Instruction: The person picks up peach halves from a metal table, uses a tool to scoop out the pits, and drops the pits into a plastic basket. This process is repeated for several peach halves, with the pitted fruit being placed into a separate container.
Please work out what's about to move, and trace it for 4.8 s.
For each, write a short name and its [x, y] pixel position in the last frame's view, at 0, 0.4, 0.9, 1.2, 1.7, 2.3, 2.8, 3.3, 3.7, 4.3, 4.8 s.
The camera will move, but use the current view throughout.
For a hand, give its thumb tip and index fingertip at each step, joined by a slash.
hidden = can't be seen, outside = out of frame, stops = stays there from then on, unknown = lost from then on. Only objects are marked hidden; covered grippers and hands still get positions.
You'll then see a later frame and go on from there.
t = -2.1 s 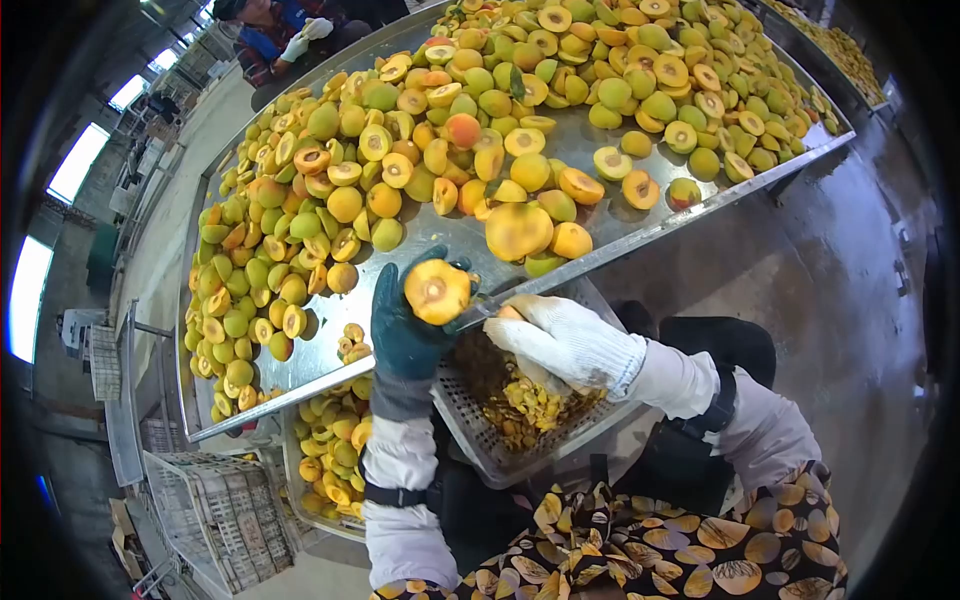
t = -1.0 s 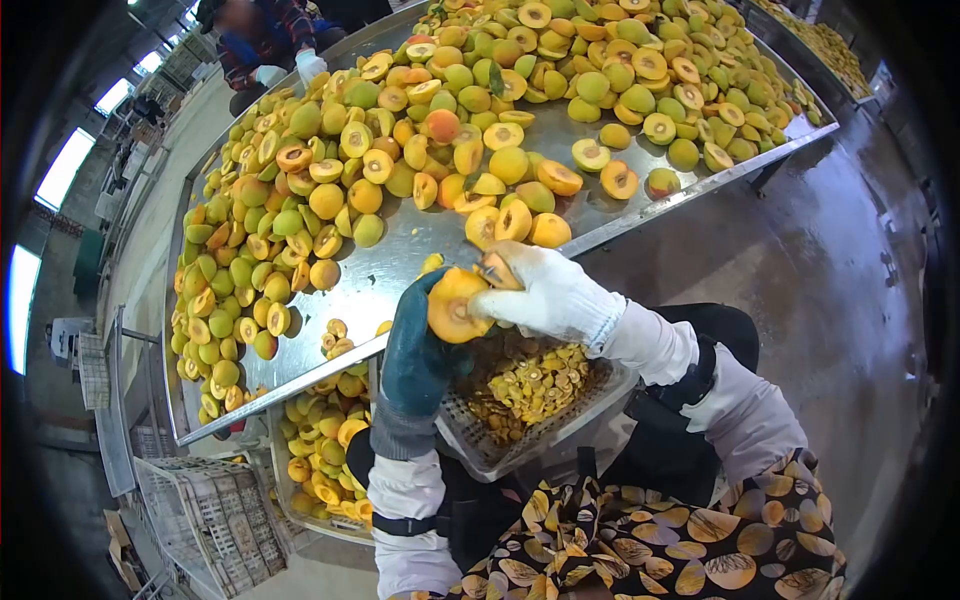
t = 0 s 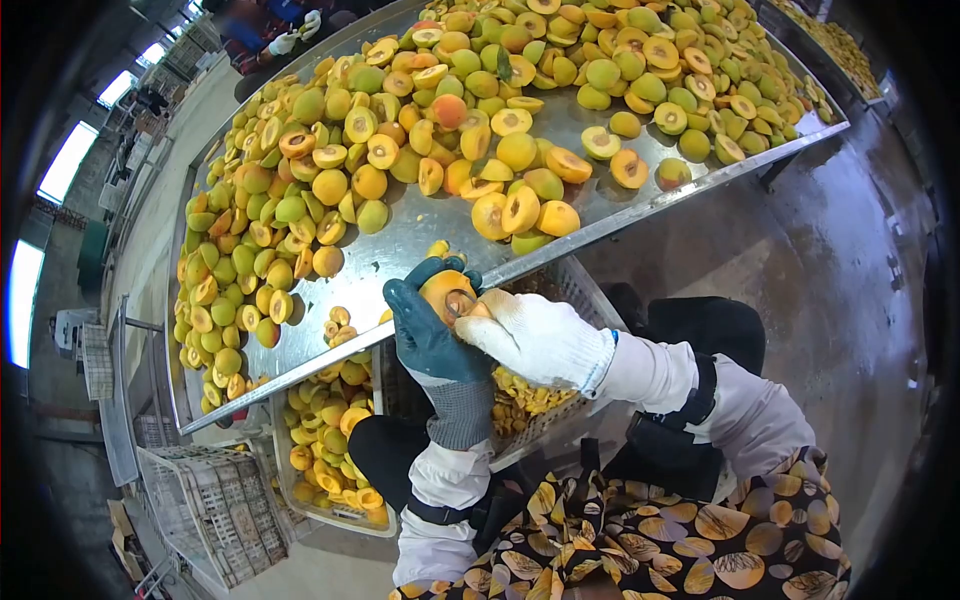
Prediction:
pitting tool with wooden handle: [478, 310] [473, 324] [474, 328] [480, 338] [511, 356] [527, 318] [527, 306] [513, 336] [467, 381] [470, 389] hidden
yellow peach half: [449, 298] [443, 308] [455, 307] [463, 311] [478, 314] hidden hidden hidden hidden hidden hidden
left hand: [388, 296]/[437, 263] [412, 317]/[433, 277] [413, 301]/[443, 272] [418, 307]/[452, 277] [444, 288]/[483, 288] [328, 368]/[322, 373] [325, 274]/[301, 272] [217, 289]/[205, 292] [315, 273]/[307, 265] [279, 306]/[260, 312] [217, 321]/[188, 324]
right hand: [464, 339]/[482, 316] [471, 338]/[483, 354] [473, 334]/[488, 359] [475, 340]/[492, 384] [485, 333]/[507, 383] [516, 355]/[525, 325] [538, 322]/[525, 305] [514, 365]/[505, 335] [471, 408]/[460, 378] [475, 415]/[467, 387] [510, 400]/[498, 371]

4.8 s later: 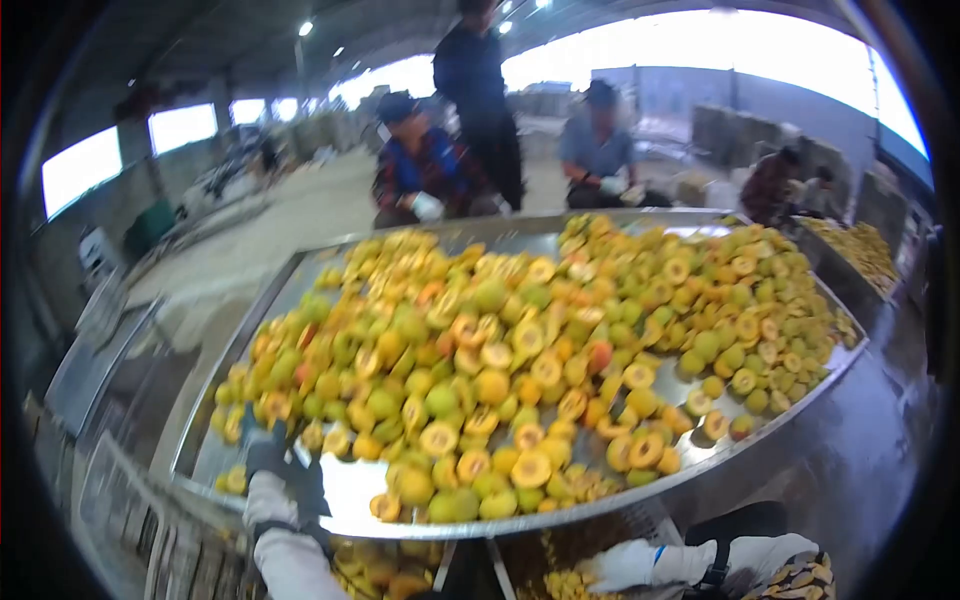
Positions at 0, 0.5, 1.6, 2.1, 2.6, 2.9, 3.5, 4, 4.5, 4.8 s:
pitting tool with wooden handle: hidden hidden [681, 526] [655, 532] [647, 536] [661, 551] [627, 554] [626, 558] [624, 559] [633, 546]
orange peach half: hidden hidden [645, 528] [628, 530] [641, 526] [642, 524] [585, 542] hidden hidden hidden
yellow peach half: hidden hidden hidden [441, 497] [441, 497] [441, 497] [441, 497] [441, 497] [432, 498] [591, 531]
left hand: [284, 421]/[248, 400] [344, 430]/[333, 429] [655, 520]/[646, 498] [603, 520]/[621, 495] [629, 527]/[628, 508] [632, 521]/[633, 507] [565, 520]/[576, 517] [435, 494]/[413, 467] [426, 492]/[408, 469] [554, 533]/[545, 507]
right hand: [590, 593]/[579, 571] outside/[572, 592] [681, 516]/[656, 541] [658, 549]/[652, 539] [653, 546]/[639, 564] [662, 526]/[650, 568] [639, 560]/[649, 573] [618, 584]/[629, 566] [618, 580]/[623, 564] [637, 560]/[634, 565]

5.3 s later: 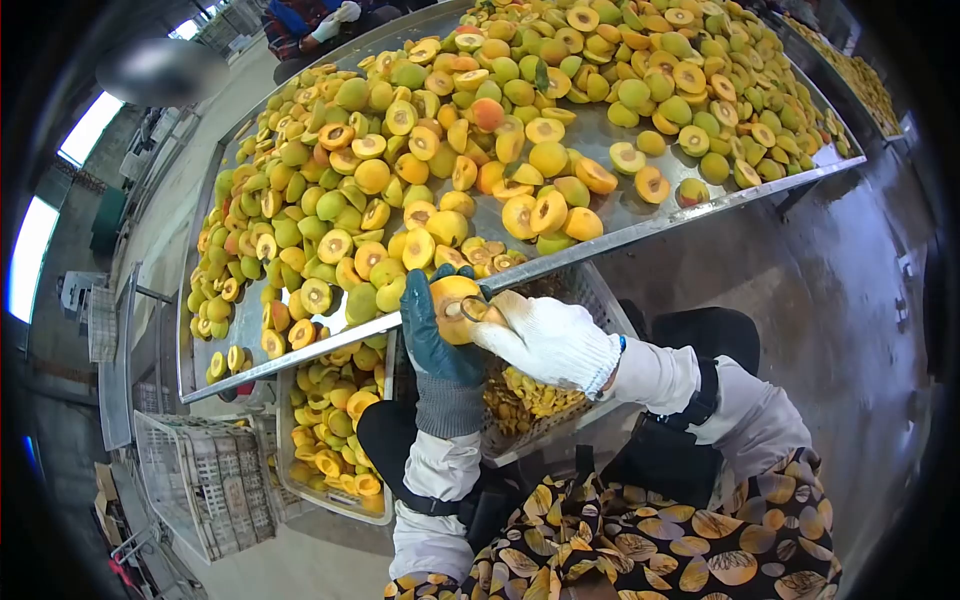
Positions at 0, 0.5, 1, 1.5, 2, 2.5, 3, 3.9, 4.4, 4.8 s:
pitting tool with wooden handle: [492, 315] [491, 307] [490, 313] [533, 348] [523, 327] [523, 331] [517, 342] [489, 323] stops
yellow peach half: [456, 307] [459, 295] [474, 297] [506, 296] [525, 300] [373, 355] hidden hidden hidden hidden
red-blushed peach half: [317, 295] [317, 295] [317, 295] [317, 295] [317, 295] [317, 295] [317, 295] [464, 312] [464, 312] [474, 308]
left hand: [408, 293]/[430, 269] [429, 292]/[443, 270] [433, 303]/[446, 276] [450, 308]/[471, 273] [462, 307]/[494, 274] [346, 320]/[369, 323] [327, 316]/[302, 326] [409, 292]/[465, 278] [407, 294]/[463, 279] [421, 294]/[475, 276]
right hand: [478, 335]/[505, 318] [477, 325]/[503, 311] [479, 326]/[491, 348] [509, 313]/[519, 366] [513, 335]/[535, 382] [514, 361]/[535, 337] [508, 370]/[532, 349] [476, 346]/[506, 332] [471, 347]/[497, 334] [479, 345]/[501, 335]

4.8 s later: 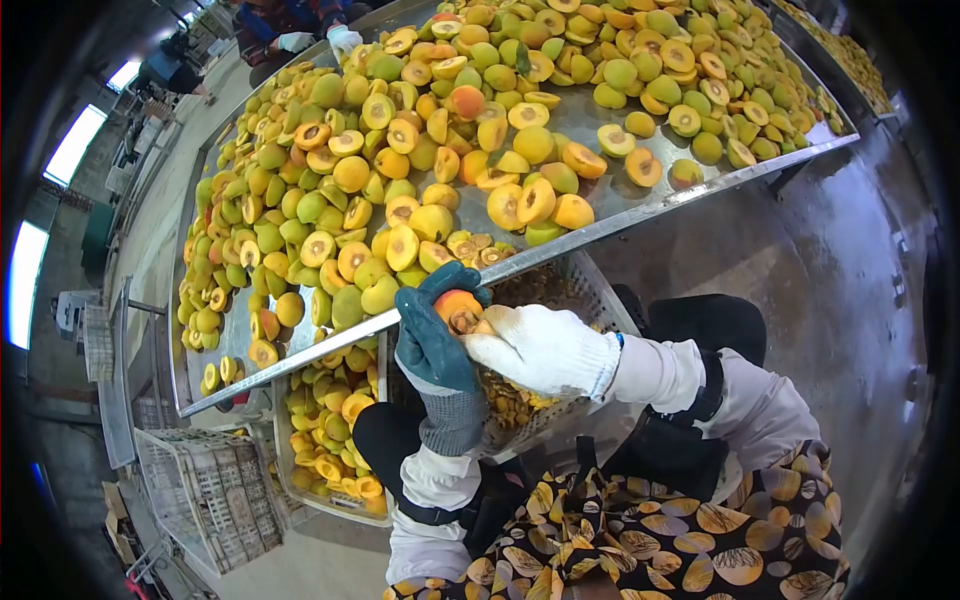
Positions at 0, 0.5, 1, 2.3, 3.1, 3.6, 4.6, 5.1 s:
pitting tool with wooden handle: [480, 327] [517, 344] [525, 337] [465, 350] [483, 311] [512, 336] [530, 337] [540, 344]
red-blushed peach half: [459, 312] [475, 303] [483, 290] hidden hidden hidden hidden hidden
yellow-green peach half: [321, 307] [321, 307] [321, 307] [315, 328] [455, 302] [471, 290] hidden hidden
left hand: [401, 300]/[459, 276] [425, 281]/[478, 271] [441, 277]/[489, 262] [302, 318]/[303, 305] [408, 308]/[440, 272] [438, 296]/[455, 258] [329, 345]/[329, 359] [410, 254]/[389, 236]
right hand: [467, 350]/[490, 335] [488, 315]/[505, 363] [503, 293]/[520, 355] [447, 347]/[470, 385] [464, 335]/[485, 330] [487, 307]/[510, 360] [523, 362]/[550, 346] [536, 373]/[562, 355]

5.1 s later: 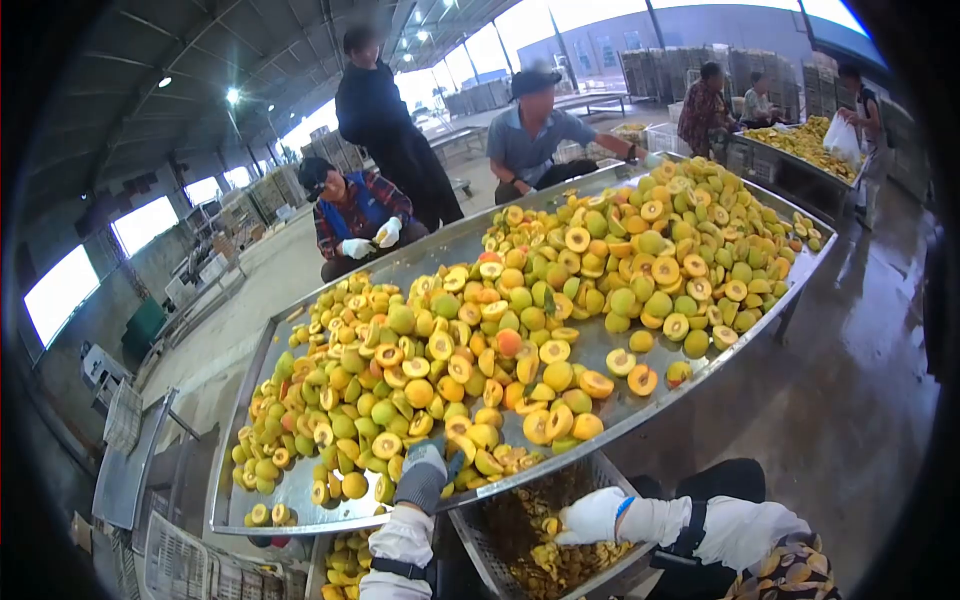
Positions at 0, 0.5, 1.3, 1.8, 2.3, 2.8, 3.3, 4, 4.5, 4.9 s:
pitting tool with wooden handle: [561, 522] [545, 500] [532, 487] [546, 498] [556, 528] [550, 516] [530, 474] [527, 470] [556, 433] [535, 477]
yellow peach half: [459, 451] [480, 449] [522, 473] [526, 473] hidden hidden hidden hidden hidden hidden
yellow peach half: [437, 470] [437, 470] [437, 470] [437, 470] [437, 470] [470, 464] [506, 455] [506, 463] [513, 468] [503, 471]
left hand: [463, 458]/[446, 443] [485, 445]/[469, 438] [498, 475]/[514, 461] [492, 466]/[524, 456] [383, 497]/[367, 496] [432, 457]/[417, 442] [502, 455]/[502, 433] [482, 462]/[491, 442] [514, 459]/[512, 442] [471, 456]/[485, 441]
right hand: [558, 541]/[580, 529] [535, 516]/[546, 518] [523, 504]/[536, 508] [533, 480]/[552, 513] [551, 542]/[573, 533] [545, 539]/[568, 524] [521, 493]/[532, 486] [517, 488]/[530, 480] [540, 454]/[548, 457] [524, 493]/[541, 485]

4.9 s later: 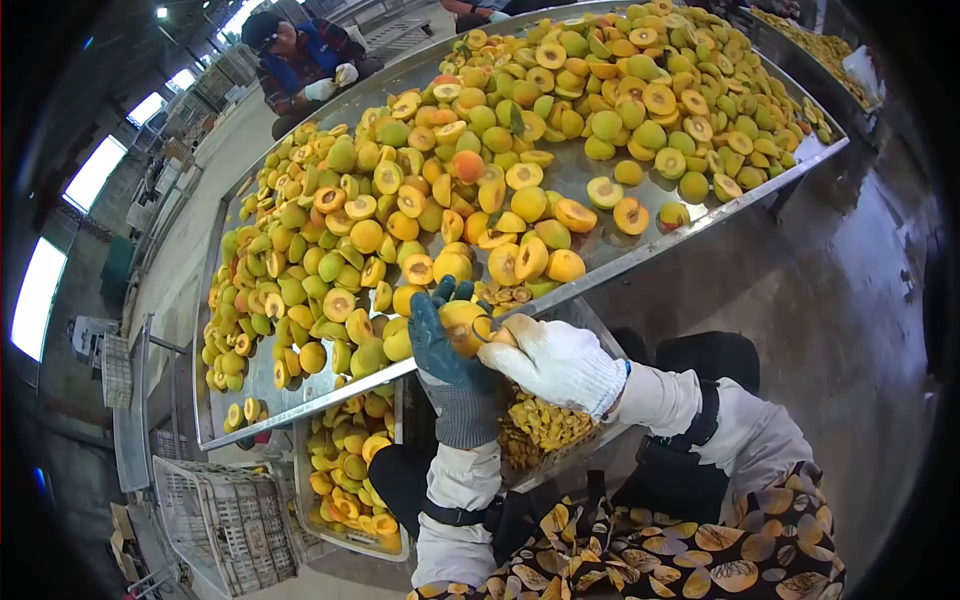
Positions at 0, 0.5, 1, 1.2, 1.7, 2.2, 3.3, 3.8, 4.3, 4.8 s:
pitting tool with wooden handle: [501, 334] [499, 333] [488, 346] [499, 355] [500, 362] [528, 381] [494, 354] [511, 320] [497, 338] [490, 335]
yellow peach half: [463, 325] [475, 319] [475, 328] [478, 325] [484, 337] hidden hidden hidden hidden hidden
yellow-green peach half: [369, 357] [369, 357] [369, 357] [369, 357] [369, 357] [369, 357] [454, 342] [478, 344] [468, 331] [465, 322]
left hand: [418, 310]/[437, 287] [463, 310]/[453, 300] [432, 324]/[472, 294] [445, 325]/[475, 297] [454, 317]/[495, 321] [321, 396]/[312, 402] [452, 337]/[440, 308] [473, 332]/[471, 310] [470, 322]/[446, 302] [427, 315]/[451, 294]
right hand: [487, 358]/[509, 344] [484, 356]/[505, 349] [486, 353]/[505, 393] [491, 349]/[510, 392] [488, 365]/[513, 387] [525, 401]/[549, 378] [481, 377]/[501, 365] [485, 344]/[509, 328] [486, 361]/[506, 347] [482, 355]/[499, 343]

